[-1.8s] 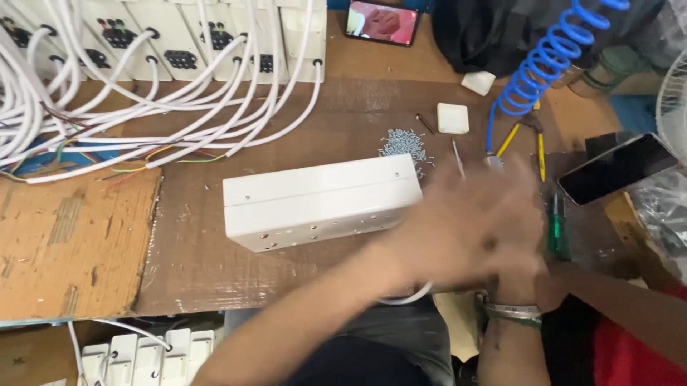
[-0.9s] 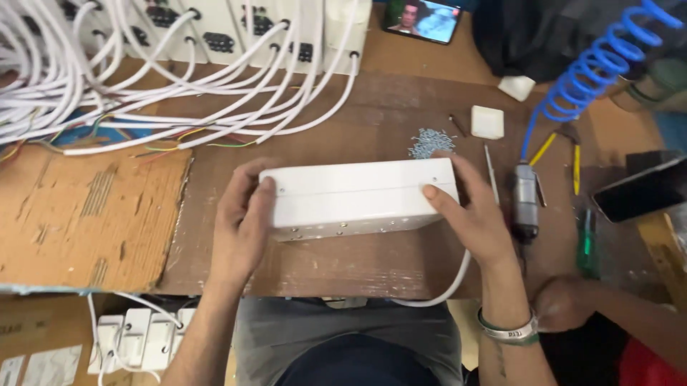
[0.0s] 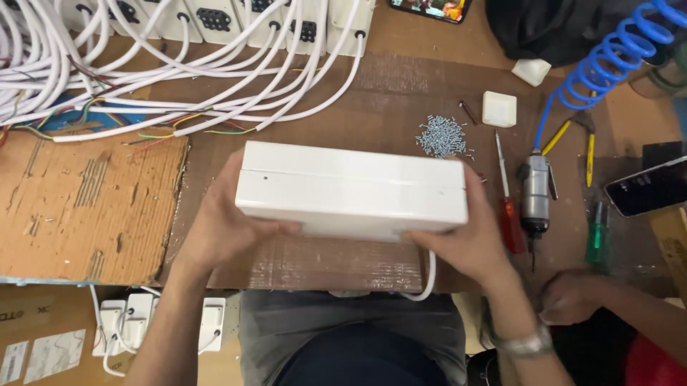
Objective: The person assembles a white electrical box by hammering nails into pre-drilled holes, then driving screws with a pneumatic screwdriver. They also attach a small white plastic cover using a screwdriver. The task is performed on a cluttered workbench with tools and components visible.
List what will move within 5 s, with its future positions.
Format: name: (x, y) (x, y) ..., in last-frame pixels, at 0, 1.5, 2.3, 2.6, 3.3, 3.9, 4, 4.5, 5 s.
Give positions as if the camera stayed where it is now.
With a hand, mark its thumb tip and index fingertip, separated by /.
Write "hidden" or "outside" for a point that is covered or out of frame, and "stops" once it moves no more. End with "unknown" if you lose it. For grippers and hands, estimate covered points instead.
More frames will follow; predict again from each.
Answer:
white electrical box with cable: (352, 191) (369, 183) (360, 186) (357, 193) (315, 214) (351, 200) (362, 195) (363, 191) (352, 188)
red-tipped mallet: hidden (494, 220) (455, 286) (437, 262) (280, 287) (350, 284) (391, 267) (450, 264) (503, 212)
left hand: (293, 237)/(268, 151) (426, 219)/(374, 156) (438, 215)/(393, 160) (425, 218)/(391, 154) (193, 191)/(243, 163) (249, 169)/(264, 154) (325, 181)/(292, 154) (414, 221)/(362, 155) (402, 217)/(359, 146)
right hand: (410, 241)/(449, 160) (495, 246)/(511, 239) (434, 295)/(425, 309) (431, 278)/(416, 307) (286, 313)/(285, 326) (348, 309)/(339, 311) (389, 294)/(379, 312) (441, 276)/(420, 291) (476, 242)/(466, 251)

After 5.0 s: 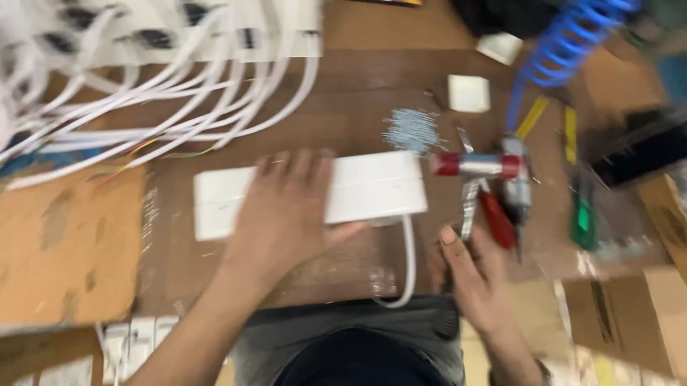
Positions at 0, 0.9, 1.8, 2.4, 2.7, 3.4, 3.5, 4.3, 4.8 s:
white electrical box with cable: (310, 196) (305, 196) (318, 189) (326, 195) stops
red-tipped mallet: (469, 206) outside hidden hidden (520, 227) (530, 218) (506, 254) (471, 253) (508, 198)
left hand: (369, 219)/(320, 150) (357, 212)/(300, 168) (366, 213)/(298, 139) (366, 220)/(292, 172) (420, 215)/(355, 148) (437, 209)/(373, 147) (434, 211)/(374, 148) (422, 210)/(375, 146) (430, 208)/(375, 150)
right hand: (446, 238)/(439, 248) (162, 133)/(169, 131) (200, 145)/(216, 140) (328, 88)/(312, 41) (486, 235)/(472, 238) (475, 246)/(471, 240) (451, 270)/(447, 266) (438, 269)/(444, 271) (488, 222)/(496, 204)

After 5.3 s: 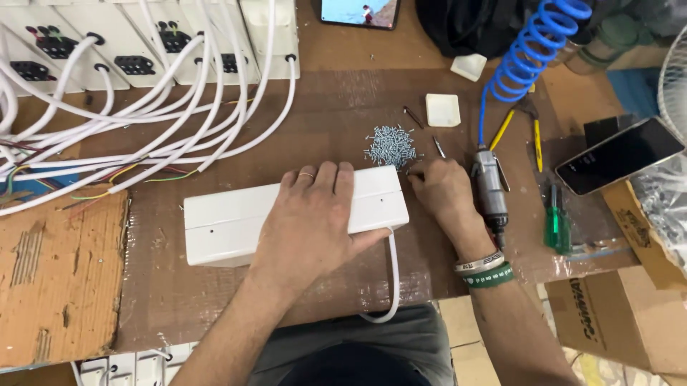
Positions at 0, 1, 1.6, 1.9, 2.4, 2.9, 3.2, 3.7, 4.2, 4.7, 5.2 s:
silver pneumatic screwdriver with blue hose: (491, 191) (506, 176) (444, 207) (443, 214) (445, 238) (452, 254) (451, 258) (503, 232) (450, 245) stops
left hand: (391, 227)/(338, 174) (403, 222)/(367, 181) (441, 236)/(426, 197) (446, 232)/(442, 205) (418, 244)/(399, 237) (428, 259)/(409, 255) (429, 262)/(406, 265) (367, 201)/(370, 180) (425, 241)/(416, 226) (423, 250)/(403, 255) (425, 252)/(406, 259)
right hand: (415, 179)/(415, 174) (505, 181)/(501, 174) (420, 238)/(429, 217) (413, 238)/(442, 205) (416, 268)/(428, 253) (426, 278)/(436, 264) (421, 280)/(438, 272) (464, 253)/(471, 236) (426, 271)/(440, 241) (420, 272)/(435, 258) (419, 275)/(437, 259)

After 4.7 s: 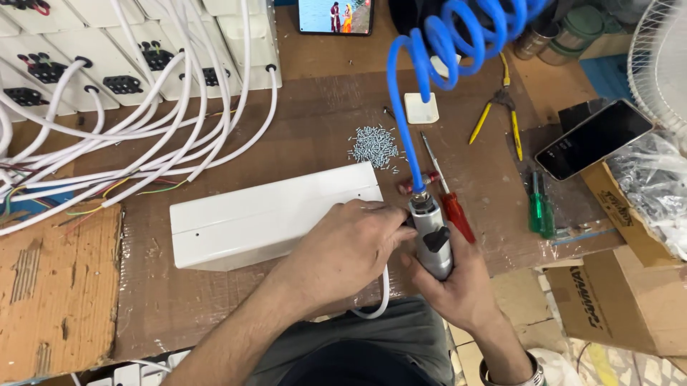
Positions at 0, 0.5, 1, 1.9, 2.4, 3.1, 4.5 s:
silver pneumatic screwdriver with blue hose: (432, 236) (430, 240) (438, 233) (490, 182) (483, 182) (473, 182) (473, 182)
left hand: (406, 238)/(387, 245) (408, 240)/(390, 248) (417, 241)/(405, 232) (346, 196)/(327, 169) (352, 200)/(326, 171) (356, 217)/(327, 172) (361, 235)/(341, 172)
right hand: (408, 263)/(422, 249) (408, 267)/(424, 251) (415, 263)/(429, 248) (479, 203)/(509, 177) (432, 162)/(436, 154) (414, 143)/(416, 135) (375, 200)/(366, 197)

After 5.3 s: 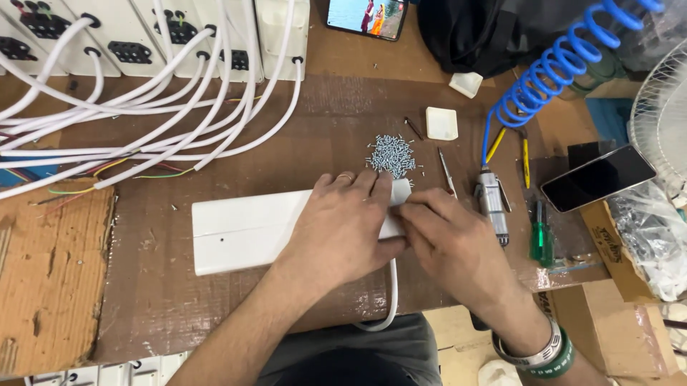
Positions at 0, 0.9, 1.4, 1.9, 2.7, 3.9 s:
white electrical box with cable: (304, 227) (307, 227) (305, 227) (307, 226) (305, 226) (318, 224)
left hand: (400, 248)/(382, 180) (397, 241)/(382, 177) (399, 240)/(381, 176) (398, 241)/(383, 173) (412, 239)/(380, 171) (414, 236)/(395, 176)
right hand: (408, 216)/(396, 213) (410, 223)/(405, 211) (408, 224)/(401, 210) (410, 223)/(402, 208) (450, 206)/(449, 196) (466, 233)/(476, 212)

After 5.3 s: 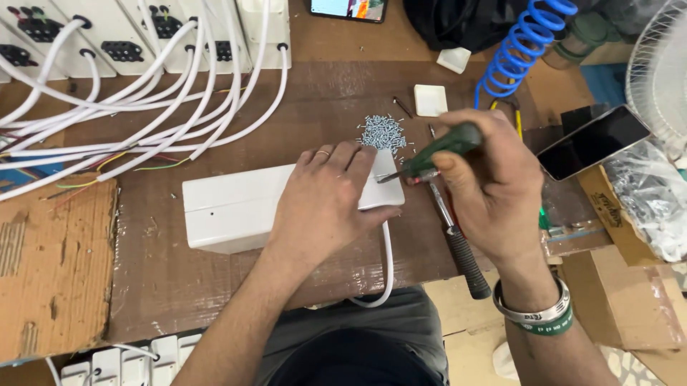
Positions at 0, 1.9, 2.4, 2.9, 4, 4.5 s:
red-tipped mallet: (445, 214) (561, 6) (530, 121) (535, 139) (406, 161) (385, 163)
large green-handled screwdriver: (435, 153) (405, 135) (405, 140) (372, 103) (106, 193) (130, 186)
left hand: (394, 210)/(368, 150) (408, 167)/(405, 147) (409, 169)/(406, 160) (394, 143)/(395, 139) (166, 214)/(173, 194) (179, 215)/(188, 188)
right hand: (429, 156)/(441, 120) (648, 181)/(637, 111) (630, 167)/(621, 143) (562, 214)/(557, 168) (443, 219)/(431, 180) (423, 224)/(411, 177)

